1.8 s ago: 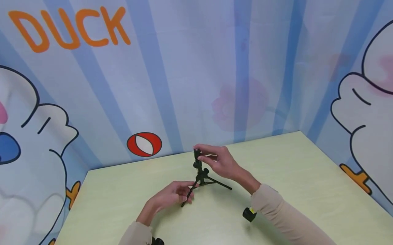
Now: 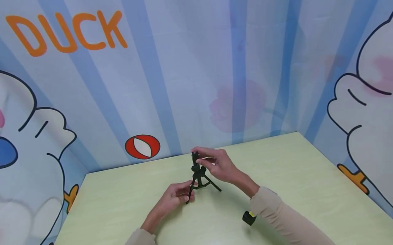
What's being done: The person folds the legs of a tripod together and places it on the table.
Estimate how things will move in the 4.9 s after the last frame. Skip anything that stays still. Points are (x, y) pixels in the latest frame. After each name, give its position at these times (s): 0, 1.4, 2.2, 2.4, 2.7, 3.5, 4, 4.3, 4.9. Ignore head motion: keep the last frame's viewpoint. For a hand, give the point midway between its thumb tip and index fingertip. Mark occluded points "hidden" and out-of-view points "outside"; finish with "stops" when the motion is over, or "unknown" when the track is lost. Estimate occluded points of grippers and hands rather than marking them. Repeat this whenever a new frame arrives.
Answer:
left hand: (192, 184) (194, 182) (195, 181) (195, 180) (196, 179) (198, 177) (200, 177) (199, 176) (194, 159)

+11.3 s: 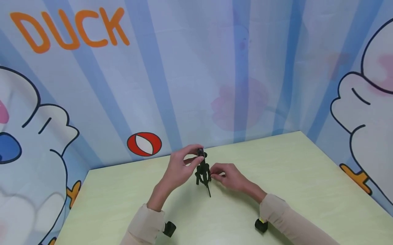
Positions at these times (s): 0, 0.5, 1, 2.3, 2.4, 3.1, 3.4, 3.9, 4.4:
right hand: (209, 172) (212, 181) (212, 180) (207, 179) (206, 179) (206, 173) (210, 174) (213, 182) (212, 182)

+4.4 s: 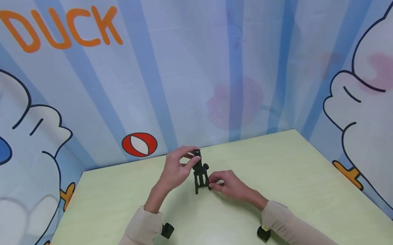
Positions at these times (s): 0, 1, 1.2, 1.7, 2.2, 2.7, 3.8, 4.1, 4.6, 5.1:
small black tripod: (200, 170) (198, 169) (197, 169) (196, 169) (195, 169) (195, 168) (196, 181) (196, 180) (195, 177) (196, 177)
left hand: (200, 152) (200, 150) (201, 152) (196, 153) (185, 157) (178, 165) (180, 181) (180, 179) (179, 177) (178, 176)
right hand: (208, 181) (206, 182) (205, 182) (206, 181) (211, 173) (215, 165) (215, 169) (216, 168) (214, 166) (214, 165)

